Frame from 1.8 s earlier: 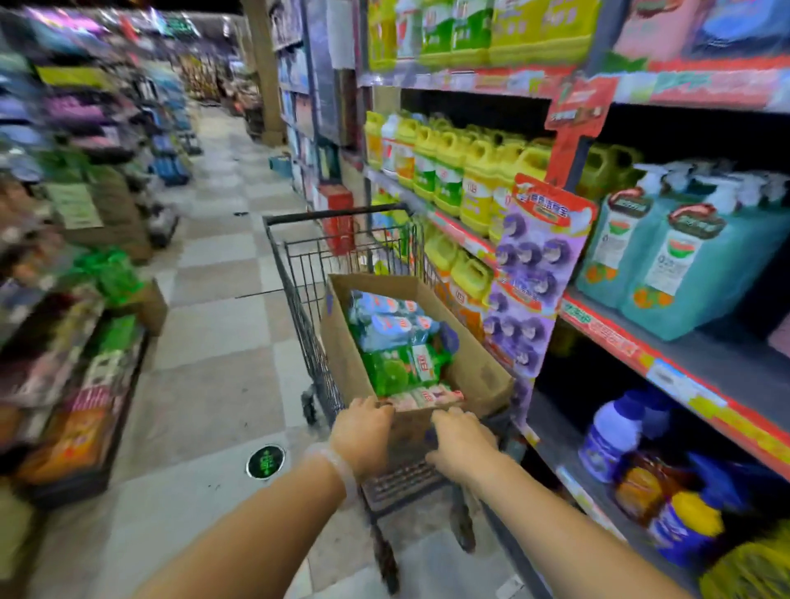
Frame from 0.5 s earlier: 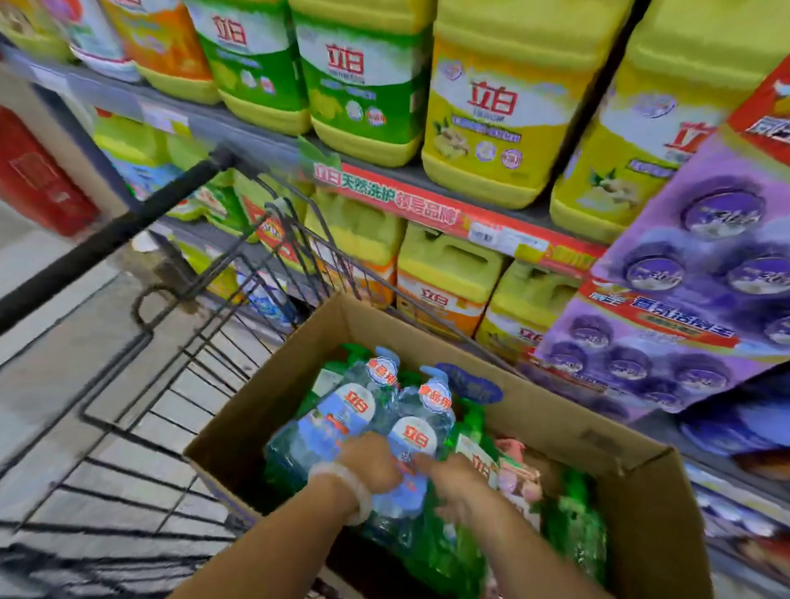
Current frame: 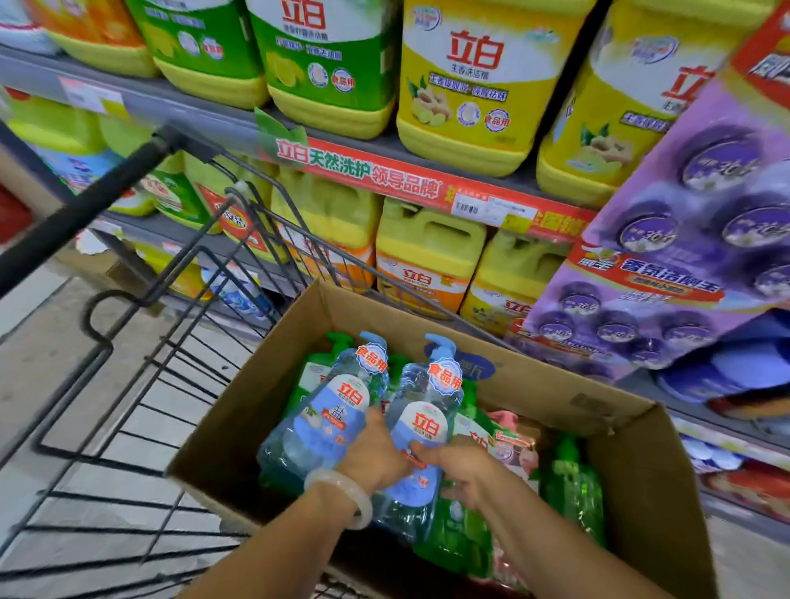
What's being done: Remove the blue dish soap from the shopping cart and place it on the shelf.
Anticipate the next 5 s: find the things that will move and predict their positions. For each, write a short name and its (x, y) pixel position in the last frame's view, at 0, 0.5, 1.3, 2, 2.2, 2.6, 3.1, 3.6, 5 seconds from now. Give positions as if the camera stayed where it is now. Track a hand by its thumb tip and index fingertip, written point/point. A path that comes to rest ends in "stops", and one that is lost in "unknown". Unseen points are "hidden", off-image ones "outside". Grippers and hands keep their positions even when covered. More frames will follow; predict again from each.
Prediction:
blue dish soap pump bottle: (417, 445) (603, 488) hidden hidden hidden hidden outside outside hidden
left hand: (413, 456)/(384, 419) (540, 493)/(507, 423) unknown
right hand: (405, 449)/(413, 450) (527, 485)/(543, 448) unknown

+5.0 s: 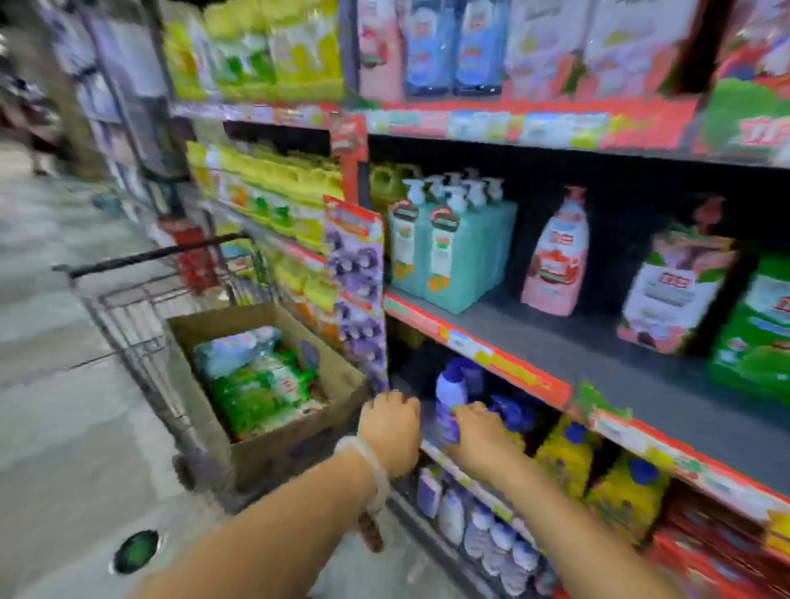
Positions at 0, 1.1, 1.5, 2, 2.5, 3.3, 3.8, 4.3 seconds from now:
blue dish soap pump bottle: (235, 352) (235, 352) (235, 352) (235, 349) (243, 332) (402, 460) outside outside
left hand: (414, 430)/(410, 401) (203, 326)/(198, 312) (225, 332)/(228, 322) (227, 351)/(234, 356) (229, 338)/(244, 329) (377, 527)/(420, 461) outside outside
right hand: (441, 442)/(450, 420) (227, 339)/(234, 326) (242, 342)/(255, 338) (230, 348)/(239, 354) (231, 339)/(249, 344) (373, 478)/(444, 476) outside outside

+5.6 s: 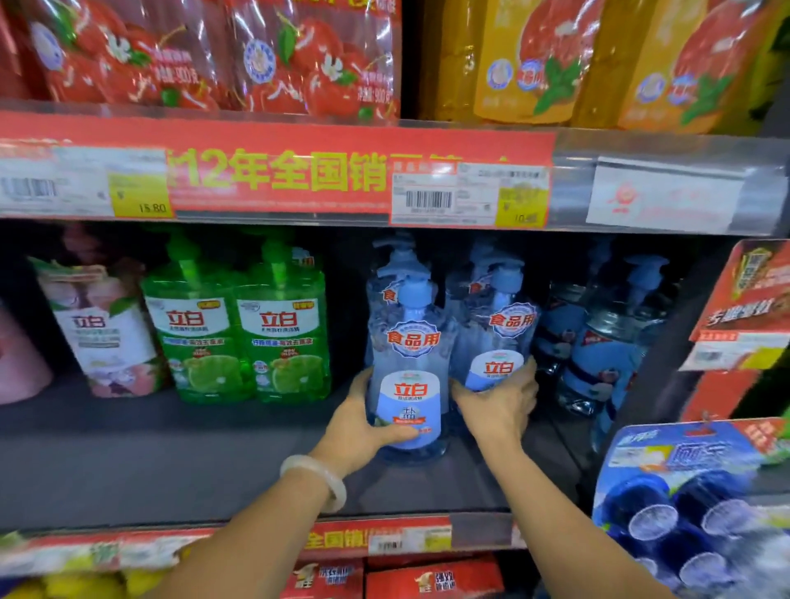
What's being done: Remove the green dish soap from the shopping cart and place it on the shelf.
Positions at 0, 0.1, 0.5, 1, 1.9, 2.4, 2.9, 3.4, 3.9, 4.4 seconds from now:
blue dish soap pump bottle: (495, 354) (498, 359) (516, 386) (518, 386) (504, 399) stops
blue dish soap pump bottle: (410, 377) (409, 378) (413, 385) (414, 390) (409, 395) stops
left hand: (415, 434)/(386, 370) (415, 434)/(388, 373) (414, 444)/(389, 376) (417, 449)/(390, 378) outside unknown
right hand: (448, 383)/(529, 358) (450, 386)/(532, 362) (464, 411)/(555, 384) (466, 413)/(557, 385) outside unknown

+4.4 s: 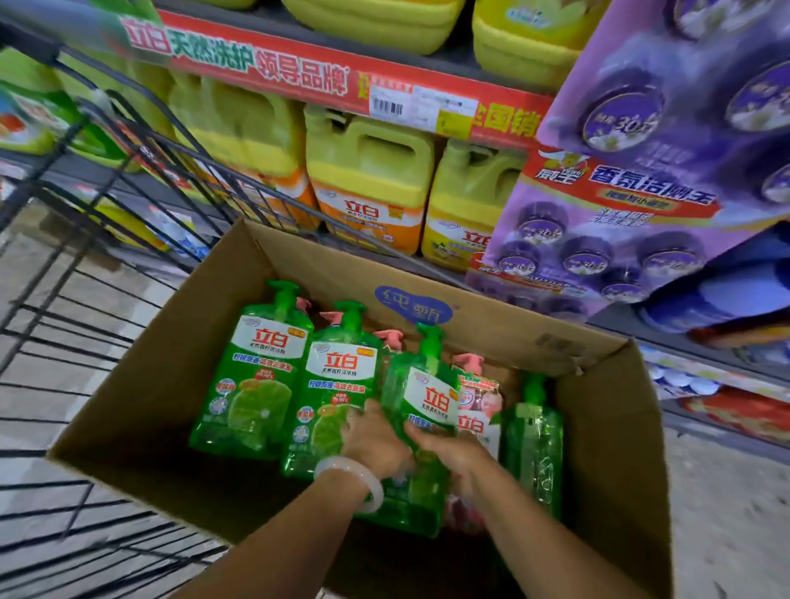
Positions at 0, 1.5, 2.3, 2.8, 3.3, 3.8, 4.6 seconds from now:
green dish soap pump bottle: (417, 432) hidden hidden outside outside outside hidden

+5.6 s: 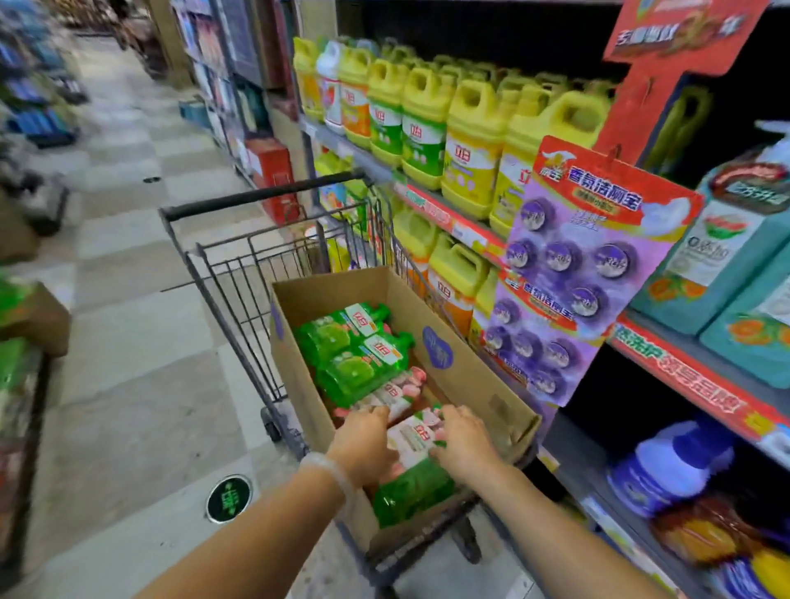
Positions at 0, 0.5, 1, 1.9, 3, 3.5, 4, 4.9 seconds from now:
green dish soap pump bottle: (416, 489) (440, 472) (423, 476) (478, 379) hidden hidden hidden hidden
left hand: (394, 445)/(386, 414) (430, 488)/(417, 458) (425, 476)/(419, 467) (455, 398)/(475, 386) unknown
right hand: (428, 446)/(440, 416) (442, 448)/(457, 434) (443, 446)/(466, 455) (470, 385)/(489, 367) unknown

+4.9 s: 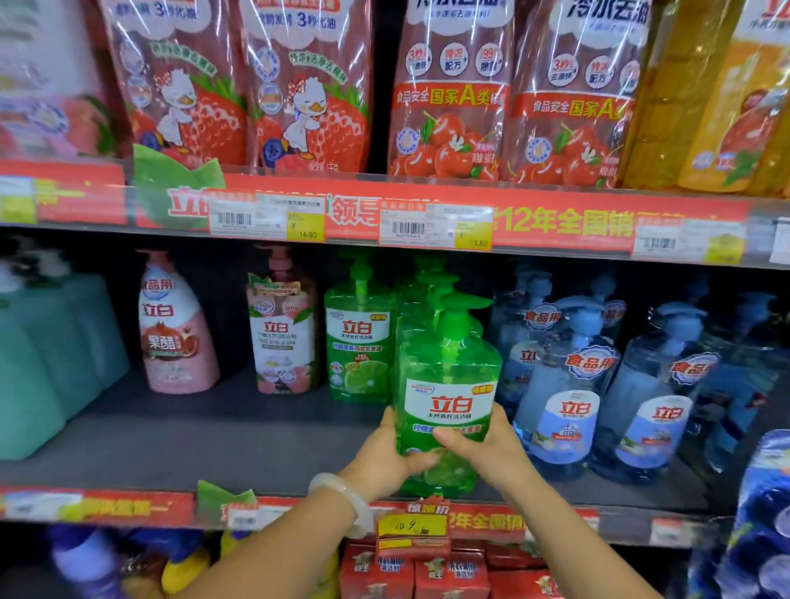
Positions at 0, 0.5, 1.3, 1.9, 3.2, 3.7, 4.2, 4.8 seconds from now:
left hand: (437, 458)/(419, 408) (419, 502)/(395, 447) outside outside outside outside outside outside
right hand: (431, 435)/(459, 401) (430, 508)/(456, 466) outside outside outside outside outside outside

